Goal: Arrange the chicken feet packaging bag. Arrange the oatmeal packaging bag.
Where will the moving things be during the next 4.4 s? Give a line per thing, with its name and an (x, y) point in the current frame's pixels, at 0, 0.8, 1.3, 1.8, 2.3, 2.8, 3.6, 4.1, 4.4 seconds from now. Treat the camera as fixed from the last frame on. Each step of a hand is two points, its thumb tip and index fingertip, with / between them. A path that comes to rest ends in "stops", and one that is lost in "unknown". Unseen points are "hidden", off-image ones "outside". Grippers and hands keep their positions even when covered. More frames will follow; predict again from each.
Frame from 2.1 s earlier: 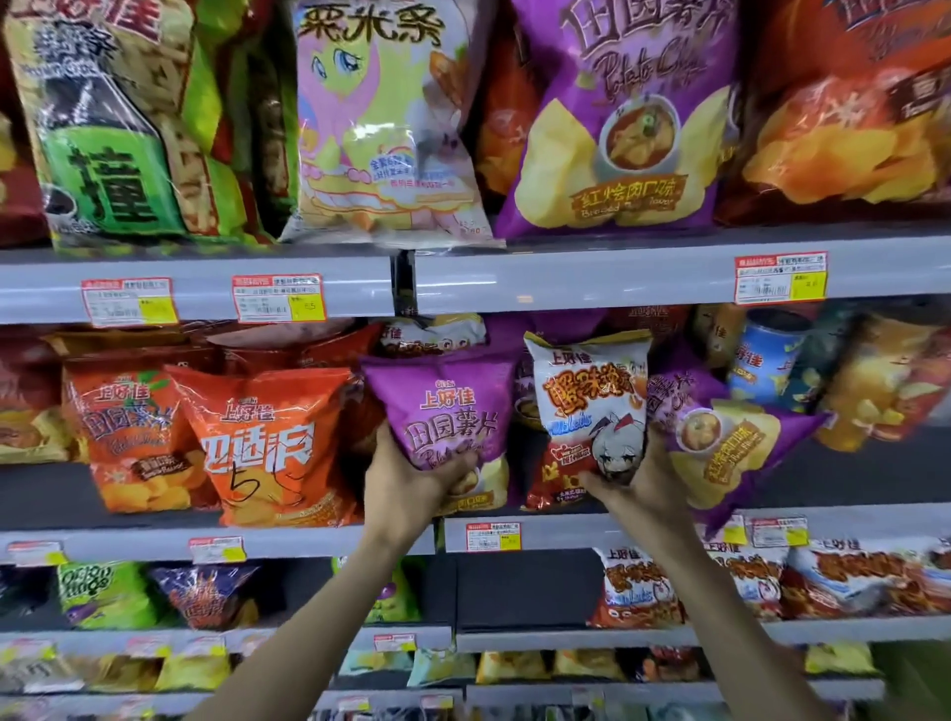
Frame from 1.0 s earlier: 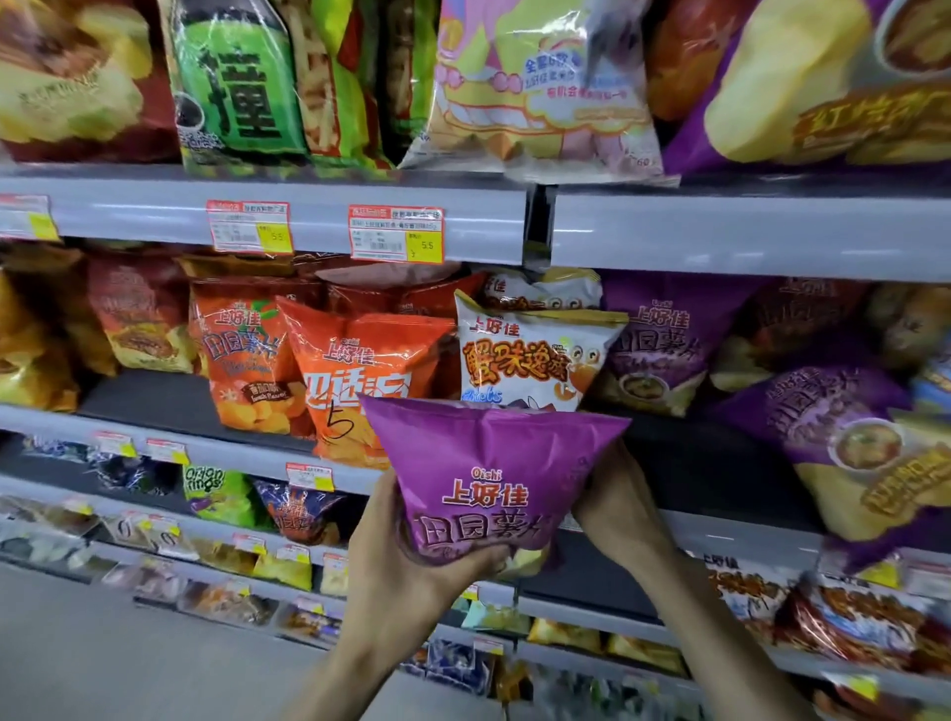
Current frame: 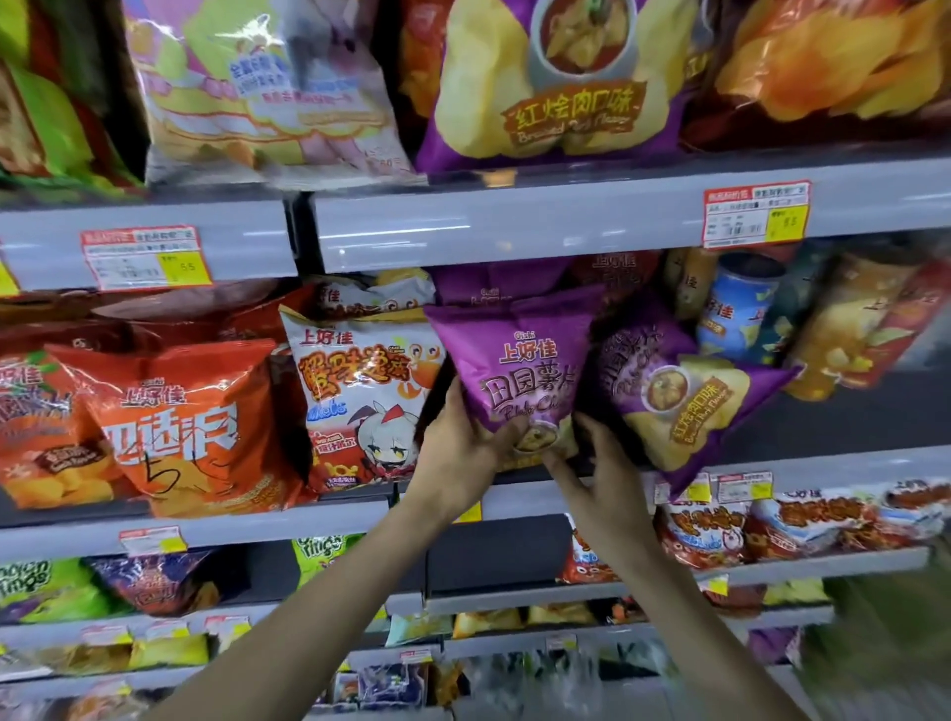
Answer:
orange chip can: (844, 324) (844, 324) (844, 324) (844, 324) (844, 324) (844, 324) (846, 311) (830, 346) (837, 368)
red chip can: (903, 320) (903, 320) (903, 320) (903, 320) (903, 320) (903, 320) (903, 320) (896, 314) (875, 323)
left hand: (525, 419)/(489, 381) (472, 497)/(475, 450) (567, 536)/(575, 494) (725, 483)/(710, 427) (857, 491)/(830, 430) (856, 423)/(827, 367) (870, 364)/(801, 332) (859, 394)/(799, 365) (866, 424)/(824, 389)
right hand: (548, 453)/(564, 412) (555, 510)/(585, 456) (685, 615)/(716, 551) (843, 529)/(847, 476) (933, 496)/(926, 449) (926, 421)/(924, 394) (903, 369)/(936, 331) (853, 371)/(873, 341) (820, 385)/(832, 351)

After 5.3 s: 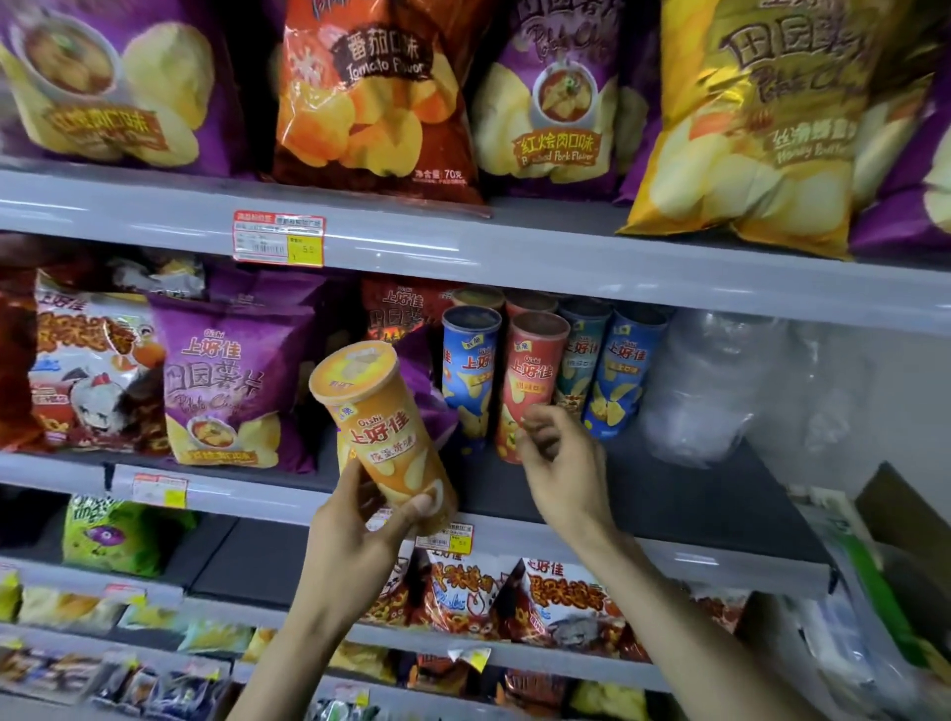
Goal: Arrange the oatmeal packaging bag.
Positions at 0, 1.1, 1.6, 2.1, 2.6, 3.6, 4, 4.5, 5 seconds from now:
orange chip can: (386, 439) (370, 435) (469, 424) (482, 404) (453, 399) (466, 378) (470, 376) stops
blue chip can: (470, 375) (485, 396) (638, 427) (635, 414) (635, 414) (620, 398) stops
left hand: (429, 497)/(402, 465) (399, 495)/(379, 455) (488, 489)/(467, 451) (492, 462)/(469, 438) (446, 457)/(435, 423) (472, 439)/(441, 421) (477, 440)/(445, 422) (479, 444)/(446, 427) (477, 446)/(444, 418)
right hand: (518, 433)/(525, 415) (464, 397)/(528, 371) (645, 409)/(719, 397) (620, 403)/(660, 389) (607, 471)/(633, 446) (590, 456)/(630, 439) (599, 453)/(630, 440) (600, 450)/(630, 435) (597, 458)/(622, 448)

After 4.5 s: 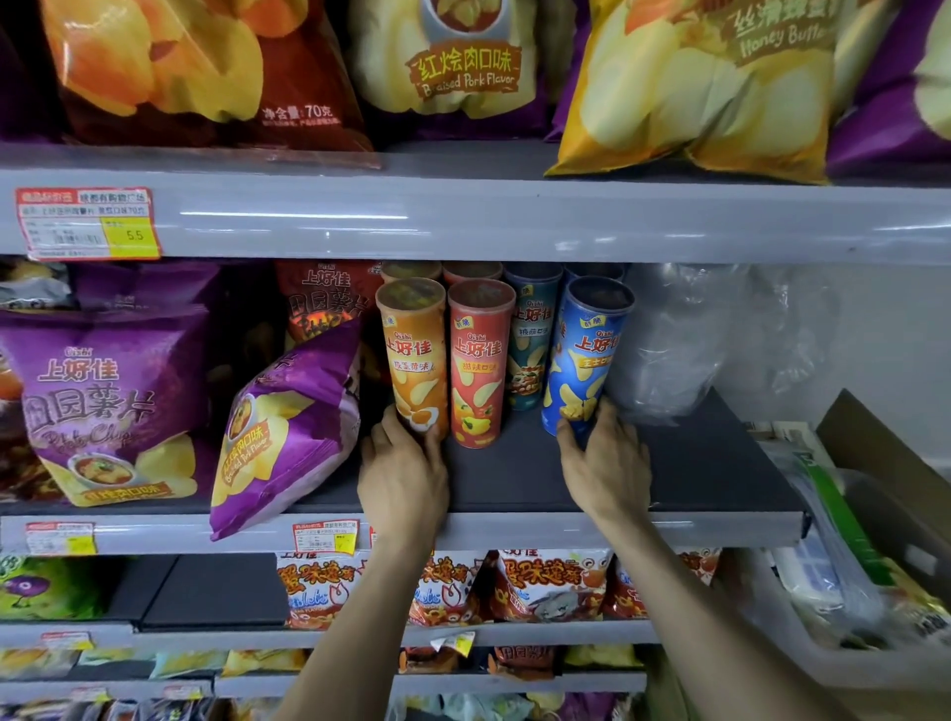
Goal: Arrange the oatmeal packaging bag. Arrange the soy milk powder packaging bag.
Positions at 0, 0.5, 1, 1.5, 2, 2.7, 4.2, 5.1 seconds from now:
purple potato chip bag: (285, 434) (285, 434) (285, 434) (231, 441) (197, 472) outside outside outside
left hand: (432, 432)/(395, 418) (429, 438)/(390, 410) (325, 511)/(314, 473) (265, 514)/(222, 464) (193, 515)/(204, 521) (399, 654)/(398, 582) outside outside
right hand: (564, 423)/(595, 401) (561, 431)/(588, 417) (445, 479)/(455, 426) (264, 461)/(287, 406) (293, 521)/(299, 455) outside/(504, 534) outside outside

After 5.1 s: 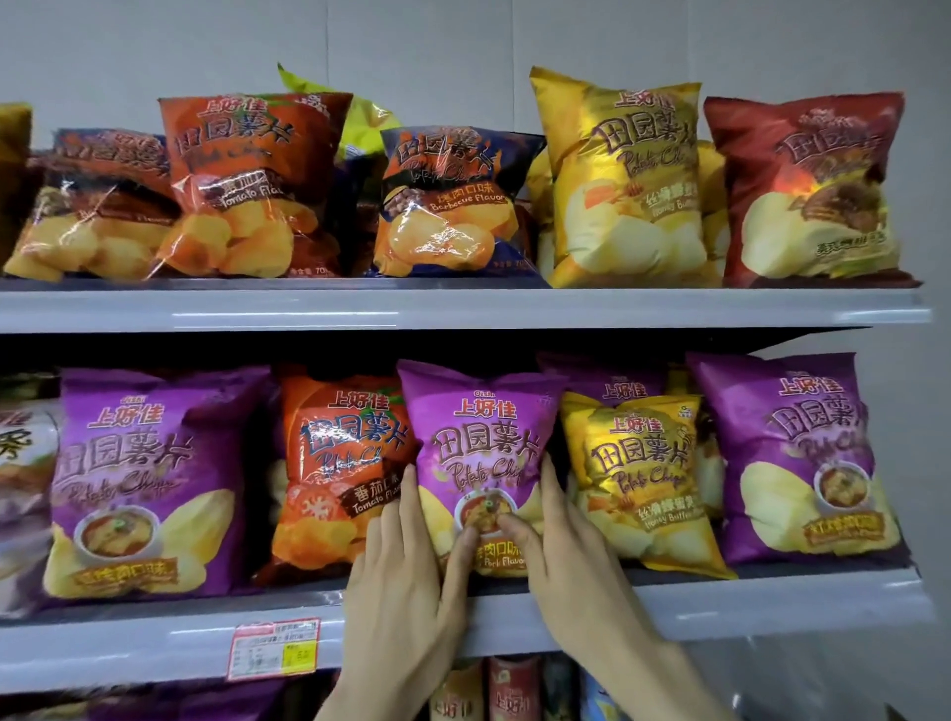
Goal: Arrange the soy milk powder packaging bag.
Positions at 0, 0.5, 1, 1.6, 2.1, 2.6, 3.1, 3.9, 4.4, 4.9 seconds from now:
yellow honey butter chip bag: (642, 479) (642, 479) (642, 479) (642, 477) (688, 458) (658, 491) (747, 509) (808, 451) (825, 469) (827, 472)
purple potato chip bag: (802, 458) (802, 458) (802, 458) (802, 458) (816, 451) (697, 454) (649, 374) (635, 456) stops
left hand: (466, 523)/(408, 464) (476, 539)/(419, 476) (536, 552)/(491, 496) (709, 483)/(571, 432) (753, 503)/(646, 394) (766, 548)/(603, 406) (859, 536)/(657, 405) (828, 491)/(764, 416) (882, 561)/(815, 501) (808, 585)/(755, 546)
right hand: (508, 518)/(545, 445) (510, 511)/(541, 443) (633, 533)/(620, 474) (851, 479)/(887, 400) (862, 510)/(829, 457) (746, 522)/(723, 463) (775, 461)/(737, 441) (849, 510)/(847, 459) (897, 540)/(875, 499) (909, 589)/(854, 544)

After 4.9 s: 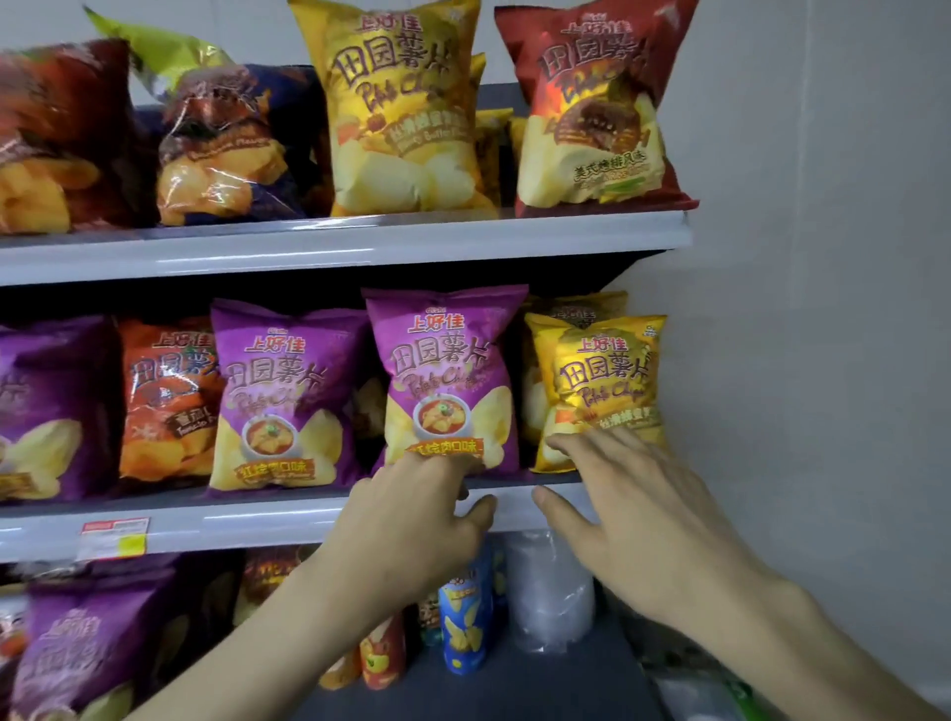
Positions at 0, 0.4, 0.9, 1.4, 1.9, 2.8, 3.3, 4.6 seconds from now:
purple potato chip bag: (52, 409) (52, 409) (52, 409) (52, 409) (33, 409) outside outside (89, 427)
red-orange tomato chip bag: (169, 401) (169, 401) (169, 401) (169, 401) (162, 400) (112, 414) (42, 404) outside
left hand: (494, 486)/(483, 457) (172, 494)/(185, 449) outside (4, 426)/outside outside outside outside outside
right hand: (542, 485)/(554, 452) (220, 468)/(261, 425) (68, 473)/(130, 386) (57, 465)/(96, 380) (100, 437)/(205, 367) (28, 431)/(202, 368) outside/(65, 399) (31, 451)/(74, 402)

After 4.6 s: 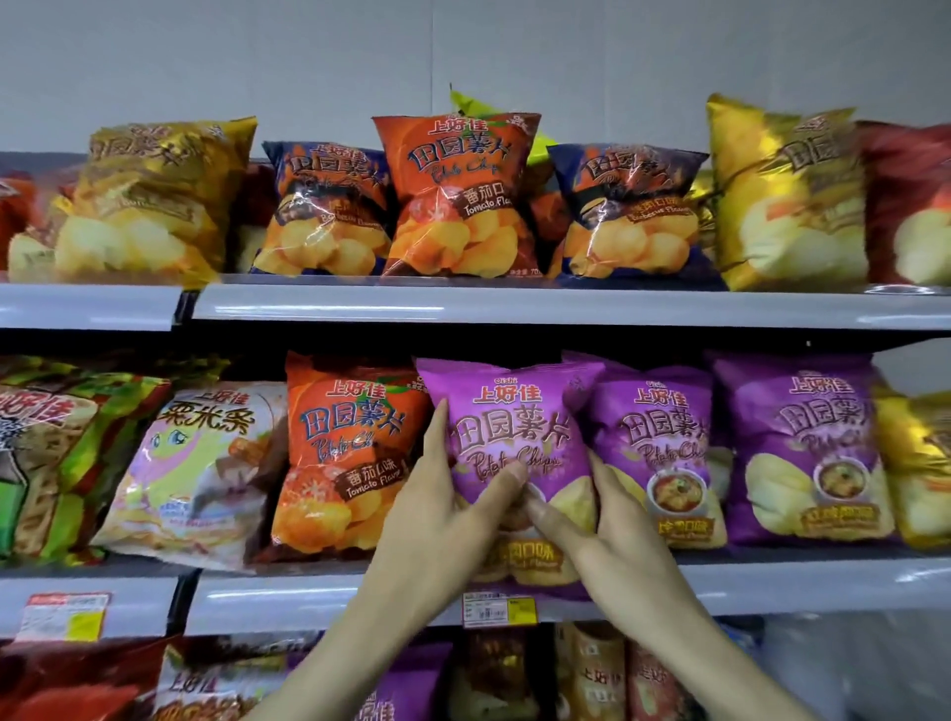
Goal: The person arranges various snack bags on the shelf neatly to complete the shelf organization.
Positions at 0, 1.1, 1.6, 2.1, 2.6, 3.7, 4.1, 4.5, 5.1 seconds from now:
purple potato chip bag: (513, 473) (485, 453) stops
green striped prawn cracker bag: (59, 464) (59, 464) (59, 464) (59, 464) (59, 464) (59, 464) (46, 455) outside outside
white corn stick bag with cartoon pony: (201, 473) (201, 473) (201, 473) (201, 473) (201, 473) (201, 473) (94, 472) (118, 456) outside
left hand: (526, 460)/(453, 385) (506, 489)/(428, 393) (476, 518)/(429, 412) (463, 518)/(432, 425) (352, 548)/(335, 505) (34, 454)/outside (29, 447)/outside outside outside
right hand: (525, 496)/(546, 445) (509, 474)/(542, 414) (513, 493)/(544, 425) (525, 494)/(544, 441) (403, 520)/(413, 482) (118, 509)/(225, 412) (126, 512)/(202, 404) (144, 508)/(220, 401) (37, 518)/(102, 398)

